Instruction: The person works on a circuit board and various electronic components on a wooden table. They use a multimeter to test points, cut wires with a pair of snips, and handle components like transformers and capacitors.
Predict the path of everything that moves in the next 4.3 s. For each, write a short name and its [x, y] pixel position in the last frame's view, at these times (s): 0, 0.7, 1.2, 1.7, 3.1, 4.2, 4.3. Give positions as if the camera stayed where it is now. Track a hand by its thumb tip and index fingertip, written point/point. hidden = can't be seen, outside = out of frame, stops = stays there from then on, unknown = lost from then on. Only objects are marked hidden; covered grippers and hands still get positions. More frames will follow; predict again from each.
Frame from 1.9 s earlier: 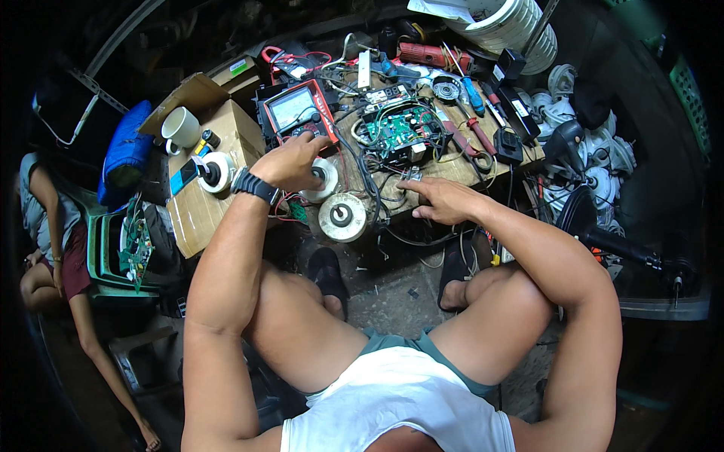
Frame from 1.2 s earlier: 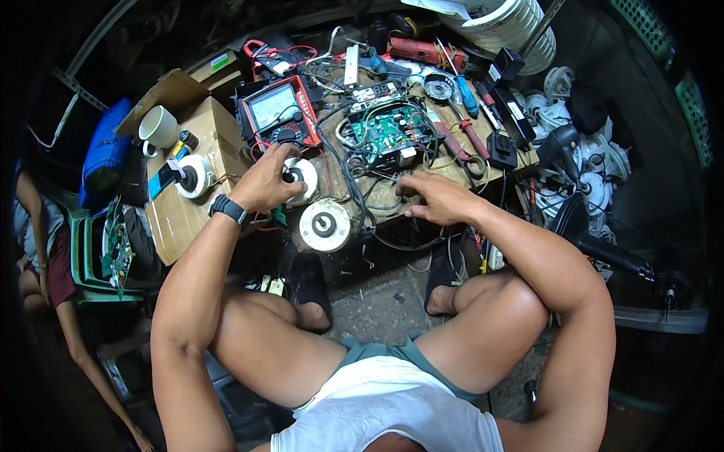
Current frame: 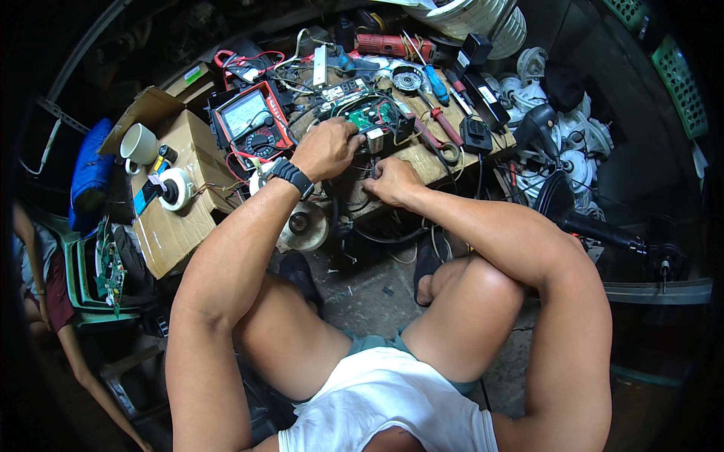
black cable with connector: [364, 192] [360, 190] [352, 190] stops
left hand: [361, 140]/[349, 141] [351, 112]/[339, 117] [357, 116]/[348, 121] [360, 116]/[350, 120] [362, 128]/[352, 126] stops
right hand: [362, 185]/[377, 183] [367, 166]/[382, 164] [362, 156]/[361, 142] [370, 147]/[368, 144] [368, 158]/[371, 147] [353, 170]/[361, 147] [352, 170]/[361, 149]

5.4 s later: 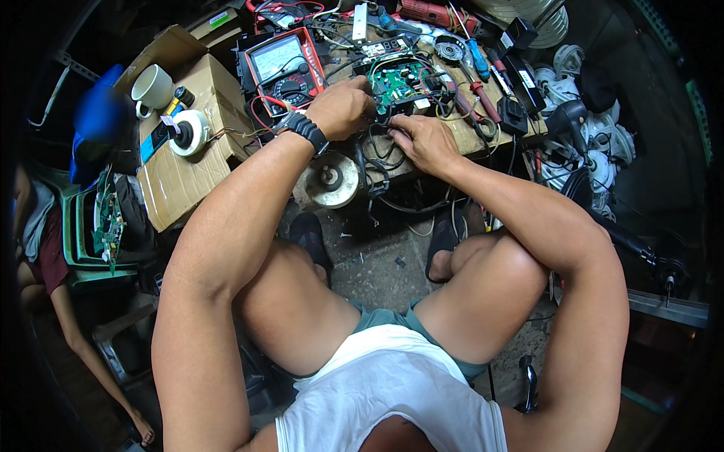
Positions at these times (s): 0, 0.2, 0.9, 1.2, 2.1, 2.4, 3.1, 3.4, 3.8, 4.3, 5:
right hand: [392, 132]/[390, 124] [391, 131]/[392, 124] [395, 149]/[379, 134] [393, 144]/[379, 129] [396, 142]/[395, 124] [396, 148]/[388, 139] [394, 137]/[404, 121] [398, 147]/[402, 120] [402, 145]/[405, 119] [402, 140]/[400, 118] [401, 132]/[405, 121]

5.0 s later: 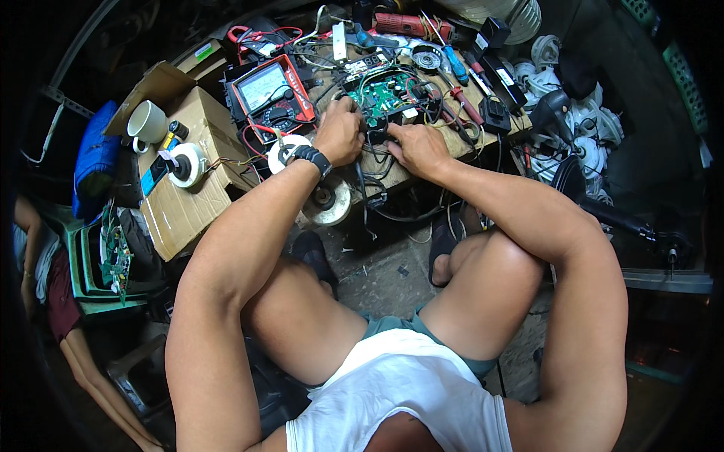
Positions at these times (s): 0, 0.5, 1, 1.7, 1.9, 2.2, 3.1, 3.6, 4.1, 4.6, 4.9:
round white motor with tagged shaft: [287, 155] [287, 155] [287, 155] [287, 155] [287, 155] [287, 155] [287, 155] [287, 155] [292, 153] [252, 128] [207, 123]
left hand: [359, 134]/[359, 128] [362, 133]/[366, 131] [362, 133]/[367, 129] [362, 134]/[362, 130] [363, 130]/[361, 128] [356, 136]/[361, 129] [357, 129]/[358, 126] [343, 117]/[342, 112] [315, 170]/[278, 129] [270, 145]/[236, 107] [233, 138]/[185, 96]
right hand: [388, 145]/[390, 134] [395, 141]/[399, 132] [391, 139]/[401, 134] [383, 145]/[391, 141] [378, 147]/[385, 149] [375, 154]/[381, 149] [377, 152]/[373, 140] [379, 149]/[368, 141] [373, 155]/[369, 142] [352, 218]/[326, 189] [341, 213]/[318, 182]

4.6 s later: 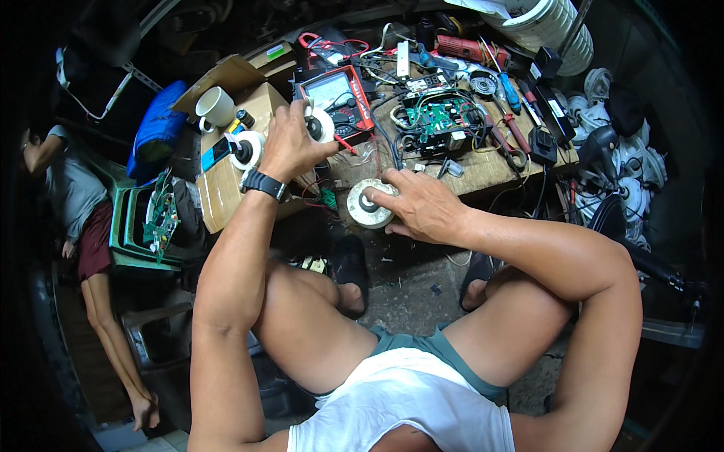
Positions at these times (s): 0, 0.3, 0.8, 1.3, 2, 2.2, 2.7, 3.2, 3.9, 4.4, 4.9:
round white motor with tagged shaft: [316, 127] [276, 114] [132, 159] [205, 175] [213, 178] [215, 177] [214, 172] stops
left hand: [331, 145]/[303, 106] [297, 132]/[258, 87] [144, 153]/[131, 138] [220, 187]/[200, 164] [221, 191]/[192, 176] [212, 193]/[195, 182] [369, 240]/[355, 179] [380, 225]/[366, 174] [363, 224]/[358, 168] [366, 221]/[365, 161] [363, 219]/[361, 147]
right hand: [395, 224]/[376, 192] [386, 218]/[369, 185] [390, 210]/[377, 180] [407, 204]/[390, 166] [425, 201]/[414, 169] [429, 201]/[419, 171] [438, 206]/[430, 184] [444, 208]/[434, 183] unknown

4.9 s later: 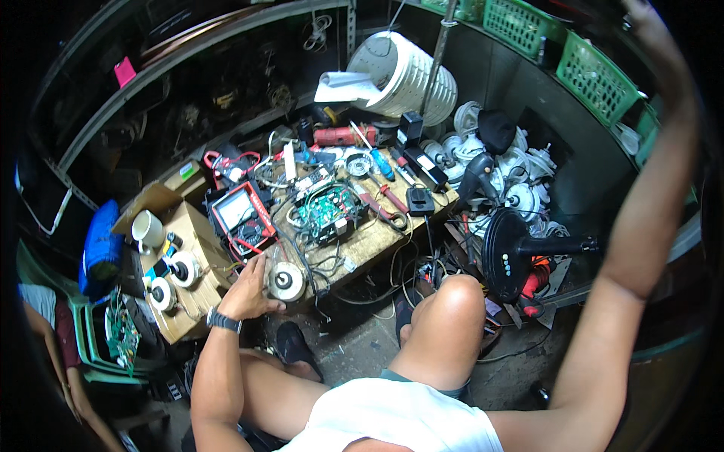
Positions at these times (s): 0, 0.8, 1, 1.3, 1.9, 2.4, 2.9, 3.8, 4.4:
shallow black box of packets: hidden [349, 215] [338, 231] [339, 239] [342, 242] [341, 246] [339, 243] [345, 218] outside
green and white printed packet: hidden [371, 203] [358, 219] [356, 225] [356, 228] [362, 239] [359, 237] [377, 214] hidden
small yellow-orange card piece: hidden hidden hidden hidden hidden hidden [393, 235] [387, 254] [536, 20]
left hand: [281, 311]/[262, 255] [288, 227]/[271, 204] [303, 235]/[292, 220] [307, 243]/[287, 223] [308, 245]/[286, 221] [308, 251]/[286, 226] [306, 245]/[285, 227] [276, 200]/[313, 203] [313, 223]/[315, 208]

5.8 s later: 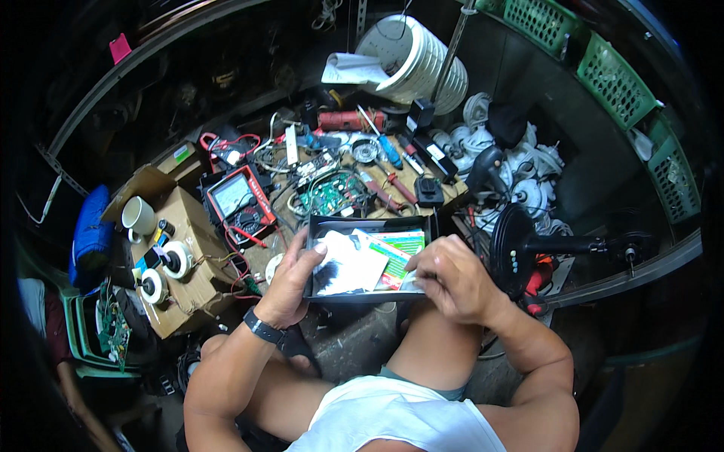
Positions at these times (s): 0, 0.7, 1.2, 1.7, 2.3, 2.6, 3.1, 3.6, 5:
small yellow-orange card piece: hidden hidden hidden [446, 69] [375, 241] [373, 234] stops
left hand: [321, 244]/[320, 227] [322, 207]/[349, 202] [291, 199]/[293, 189] [277, 244]/[273, 229] [271, 262]/[268, 246] [281, 252]/[278, 237] [282, 250]/[283, 232] [273, 250]/[275, 237] [281, 242]/[278, 237]

